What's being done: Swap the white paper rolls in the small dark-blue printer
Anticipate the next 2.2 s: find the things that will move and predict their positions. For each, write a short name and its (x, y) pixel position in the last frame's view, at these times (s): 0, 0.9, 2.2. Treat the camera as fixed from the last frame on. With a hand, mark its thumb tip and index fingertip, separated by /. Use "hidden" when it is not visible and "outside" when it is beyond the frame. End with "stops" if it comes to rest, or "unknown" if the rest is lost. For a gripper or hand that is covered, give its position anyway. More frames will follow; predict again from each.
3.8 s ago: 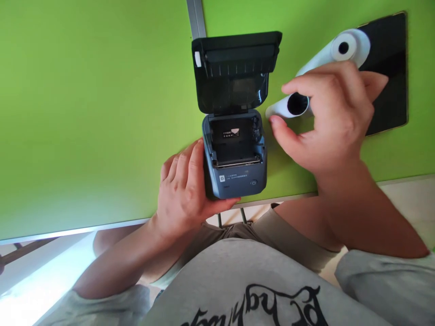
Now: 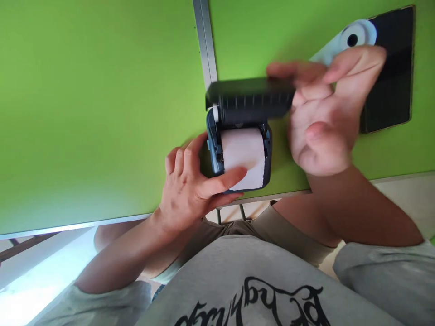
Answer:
small white paper roll: (243, 152) (249, 174) (249, 174)
left hand: (237, 192)/(245, 164) (237, 189)/(243, 151) (245, 196)/(211, 134)

